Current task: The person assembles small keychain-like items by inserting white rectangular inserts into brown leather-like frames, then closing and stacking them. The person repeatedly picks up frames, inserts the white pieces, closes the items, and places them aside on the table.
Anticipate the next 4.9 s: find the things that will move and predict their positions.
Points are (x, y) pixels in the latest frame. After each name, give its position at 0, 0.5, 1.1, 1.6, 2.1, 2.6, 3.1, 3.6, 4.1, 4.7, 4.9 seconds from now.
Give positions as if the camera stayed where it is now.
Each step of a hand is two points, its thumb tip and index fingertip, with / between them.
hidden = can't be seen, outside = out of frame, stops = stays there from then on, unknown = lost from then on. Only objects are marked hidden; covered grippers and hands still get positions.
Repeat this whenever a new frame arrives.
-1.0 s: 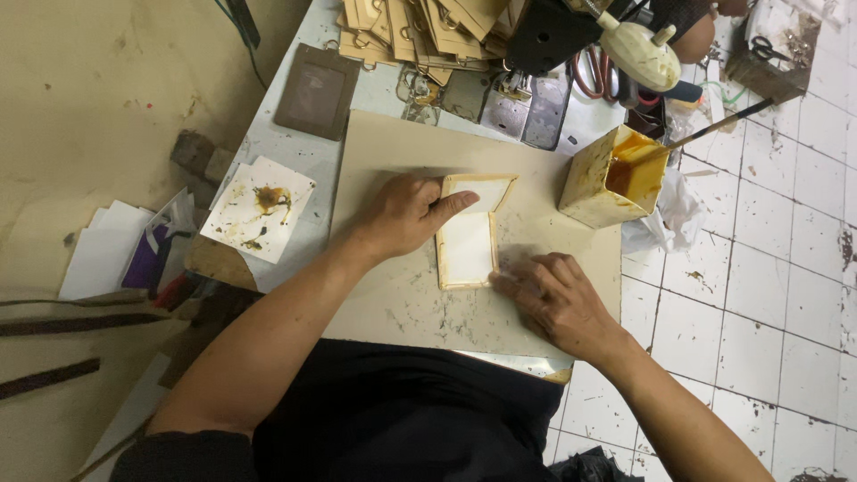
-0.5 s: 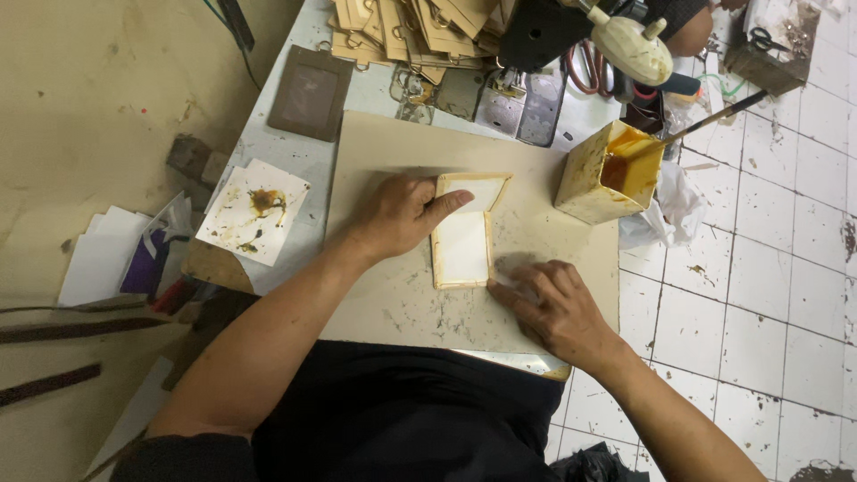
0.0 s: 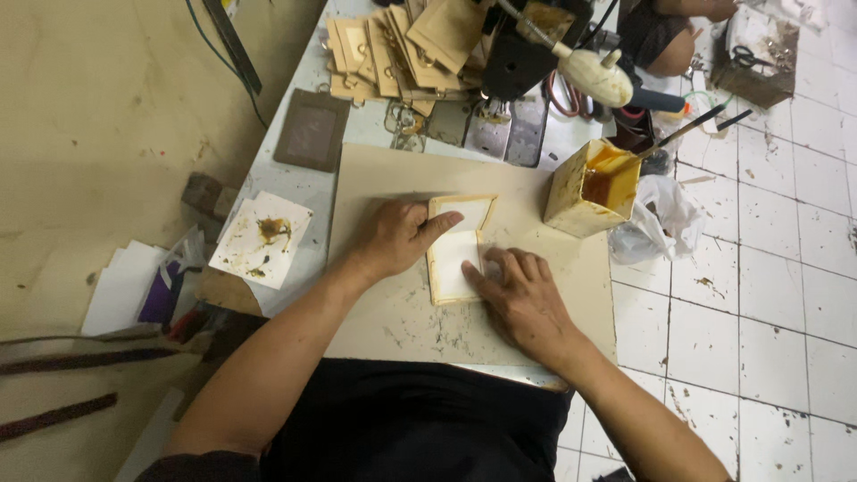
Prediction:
tan folding leather frame with white inserts: (457, 248) (463, 240) (491, 233) (481, 247) (474, 244) (467, 250) stops
left hand: (459, 213)/(417, 240) (453, 209)/(412, 242) (470, 246)/(466, 214) (488, 249)/(483, 194) (468, 229)/(454, 238) (463, 231)/(448, 244) (461, 232)/(450, 242) (461, 229)/(450, 240) (462, 226)/(447, 243) stops
right hand: (490, 294)/(466, 270) (485, 319)/(560, 227) (495, 270)/(592, 216) (504, 237)/(555, 172) (468, 262)/(539, 194) (574, 251)/(636, 188) (598, 252)/(628, 198) (584, 247)/(603, 199) (591, 242)/(609, 185) stops

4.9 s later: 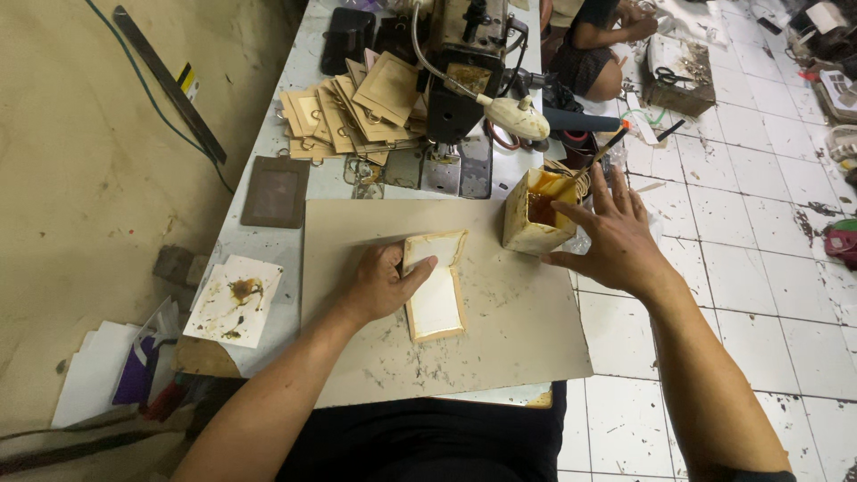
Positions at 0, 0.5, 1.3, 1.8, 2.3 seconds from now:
right hand: (542, 260)/(551, 206) (532, 258)/(538, 213) (546, 283)/(537, 256) (438, 301)/(424, 287) (439, 296)/(423, 283)

